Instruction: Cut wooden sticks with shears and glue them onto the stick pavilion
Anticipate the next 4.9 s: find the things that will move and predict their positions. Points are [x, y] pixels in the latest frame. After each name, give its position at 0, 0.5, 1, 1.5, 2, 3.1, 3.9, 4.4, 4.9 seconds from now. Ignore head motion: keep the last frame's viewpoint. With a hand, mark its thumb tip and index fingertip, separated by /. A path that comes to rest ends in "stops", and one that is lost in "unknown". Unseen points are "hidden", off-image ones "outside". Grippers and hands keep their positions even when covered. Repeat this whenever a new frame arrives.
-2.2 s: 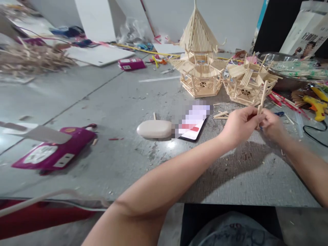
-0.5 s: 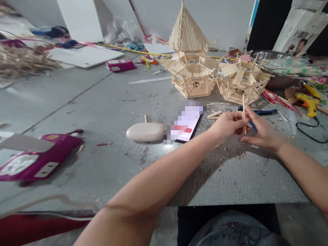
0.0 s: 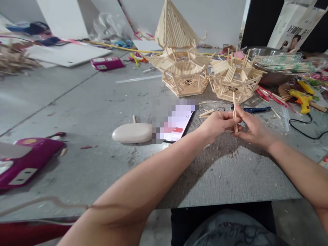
blue shears: [248, 114] [248, 117] [250, 118] [256, 111] [243, 118] [241, 118] [240, 120] [240, 122] [242, 126]
medium wooden stick: [235, 111] [229, 105] [229, 105] [227, 100] [229, 103] [229, 105] [232, 108] [232, 109] [230, 113]
short wooden stick: [235, 122] [230, 117] [228, 116] [223, 108] hidden hidden hidden hidden hidden
left hand: [240, 120]/[242, 123] [235, 114]/[236, 118] [233, 115]/[234, 118] [224, 112]/[220, 120] [223, 111]/[222, 118] [223, 112]/[222, 116] [225, 116]/[224, 122] [226, 117]/[224, 122] [222, 122]/[221, 127]
right hand: [231, 134]/[232, 102] [240, 131]/[238, 106] [250, 125]/[252, 116] [255, 118]/[252, 102] [244, 129]/[243, 108] [242, 129]/[241, 112] [244, 131]/[243, 119] [243, 131]/[242, 123] [235, 132]/[239, 129]

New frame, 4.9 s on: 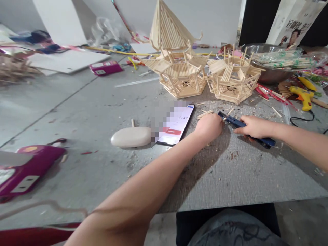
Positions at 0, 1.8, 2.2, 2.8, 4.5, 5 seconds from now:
blue shears: [241, 126] [254, 115] [252, 113] [257, 115] stops
short wooden stick: hidden [211, 136] [211, 136] [211, 136] [215, 130] [219, 128]
left hand: [220, 123]/[220, 127] [206, 111]/[203, 117] [205, 116]/[203, 122] [207, 109]/[204, 115] [218, 126]/[214, 132] [225, 120]/[225, 123]
right hand: [234, 132]/[238, 129] [249, 124]/[253, 107] [250, 116]/[248, 111] [223, 110]/[221, 108] [276, 110]/[278, 110] [275, 88]/[272, 88]

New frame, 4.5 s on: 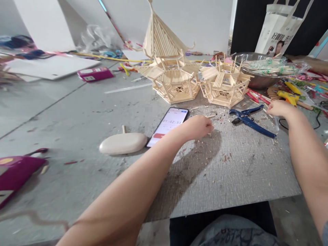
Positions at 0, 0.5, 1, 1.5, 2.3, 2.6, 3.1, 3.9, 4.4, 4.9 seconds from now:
short wooden stick: [209, 133] [213, 131] [217, 129] [222, 128] hidden hidden [225, 132] [223, 130] [222, 134] [224, 131]
red and clear chopstick wrapper: hidden hidden hidden [268, 102] [259, 97] [254, 101] [250, 108] [241, 116] [248, 121] [244, 107]
long wooden chopstick: hidden hidden hidden hidden [256, 98] [253, 101] [249, 109] [248, 105] [257, 113] [266, 120]
long wooden chopstick: hidden hidden hidden hidden [257, 99] [254, 103] [250, 110] [250, 107] [258, 114] [267, 121]
left hand: [211, 129]/[208, 136] [219, 123]/[219, 127] [223, 123]/[222, 126] [223, 125]/[221, 128] [233, 131]/[230, 125] [231, 130]/[228, 131] [230, 133]/[223, 140] [231, 134]/[222, 140] [227, 137]/[217, 141] [230, 131]/[223, 139]
right hand: [267, 113]/[269, 113] [265, 93]/[263, 92] [254, 94]/[255, 96] [261, 96]/[264, 94] [250, 100]/[250, 106] [243, 106]/[245, 110] [260, 92]/[255, 100] [250, 99]/[242, 107] unknown

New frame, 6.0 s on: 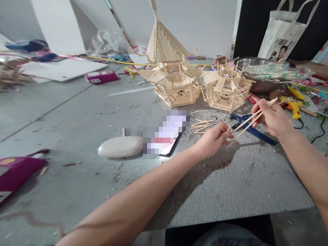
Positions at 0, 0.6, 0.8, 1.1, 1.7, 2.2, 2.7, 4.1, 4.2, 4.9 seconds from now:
short wooden stick: [228, 130] [228, 130] [227, 130] [227, 130] [226, 131] [225, 132] [226, 134] [227, 137] [227, 137] [228, 141]
long wooden chopstick: [253, 116] [251, 117] [244, 106] [240, 105] [237, 103] [225, 107] [228, 111] [226, 112] [226, 112] [235, 113]
long wooden chopstick: [254, 121] [252, 123] [279, 107] [259, 116] [249, 121] [250, 121] [248, 121] [245, 122] [245, 122] [248, 123]
left hand: [230, 132]/[228, 135] [231, 141]/[231, 145] [229, 135]/[228, 138] [228, 134]/[227, 135] [230, 132]/[229, 134] [231, 127]/[229, 130] [233, 131]/[232, 133] [235, 137]/[234, 142] [235, 137]/[233, 142] [237, 141]/[233, 147]
right hand: [259, 100]/[252, 114] [261, 101]/[250, 111] [303, 83]/[281, 96] [250, 118]/[253, 119] [244, 121]/[246, 119] [227, 147]/[227, 113] [225, 152]/[224, 117] [227, 148]/[224, 119] [227, 152]/[223, 120] [229, 133]/[229, 134]

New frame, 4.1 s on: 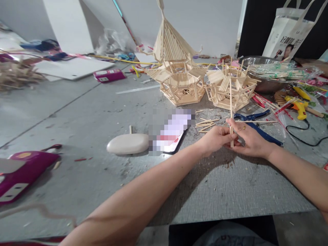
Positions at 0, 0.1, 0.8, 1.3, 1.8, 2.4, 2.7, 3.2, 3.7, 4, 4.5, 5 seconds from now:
blue shears: [253, 124] [253, 124] [253, 124] [253, 124] [253, 124] [254, 126] [255, 120] [287, 75] [258, 96] [255, 100] [252, 104] [236, 121]
short wooden stick: [232, 137] [231, 137] [232, 141] [231, 133] [228, 129] [226, 127] [225, 125] [224, 124] [228, 128] [232, 132] [217, 116] hidden
long wooden chopstick: [231, 111] [231, 111] [240, 113] [240, 101] [232, 100] [229, 99] [226, 98] [223, 93] [235, 93] [245, 96] [223, 84] [238, 92]
long wooden chopstick: [256, 122] [256, 122] [258, 122] [254, 122] [253, 122] [264, 118] stops
left hand: [240, 137]/[238, 142] [240, 136]/[238, 141] [242, 141]/[238, 146] [236, 132]/[236, 137] [232, 128]/[232, 133] [231, 126]/[231, 130] [229, 124]/[230, 127] [230, 123]/[231, 125] [233, 126]/[233, 130] [238, 133]/[238, 139] [220, 118]/[221, 123] [219, 121]/[219, 125]
right hand: [232, 148]/[229, 118] [231, 151]/[228, 119] [234, 132]/[234, 133] [245, 119]/[241, 119] [256, 123]/[256, 124] [256, 133]/[267, 133] [262, 127]/[265, 127] [286, 102]/[283, 104] [263, 113]/[258, 109] [256, 118]/[238, 115] [254, 119]/[253, 105] [245, 133]/[239, 115]

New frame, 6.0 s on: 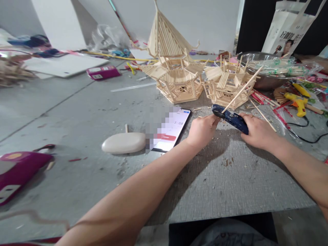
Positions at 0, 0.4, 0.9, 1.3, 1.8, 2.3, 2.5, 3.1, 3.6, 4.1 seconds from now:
blue shears: [234, 119] [234, 121] [236, 126] [246, 139] [245, 139] [245, 139] [245, 139] [247, 138] [261, 121] [269, 117]
long wooden chopstick: [240, 92] [238, 94] [235, 101] [241, 117] stops
left hand: [217, 119]/[217, 125] [217, 119]/[216, 124] [219, 122]/[217, 129] [223, 134]/[222, 139] [223, 134]/[223, 138] [223, 133]/[222, 138] [223, 133]/[222, 138] [221, 130]/[218, 138] [208, 120]/[204, 125] [229, 129]/[226, 132]
right hand: [242, 132]/[238, 115] [241, 132]/[239, 120] [240, 136]/[241, 135] [239, 146]/[246, 145] [244, 148]/[245, 145] [244, 148]/[245, 145] [244, 148]/[244, 145] [243, 146]/[247, 146] [262, 126]/[249, 130] [267, 122]/[255, 120]

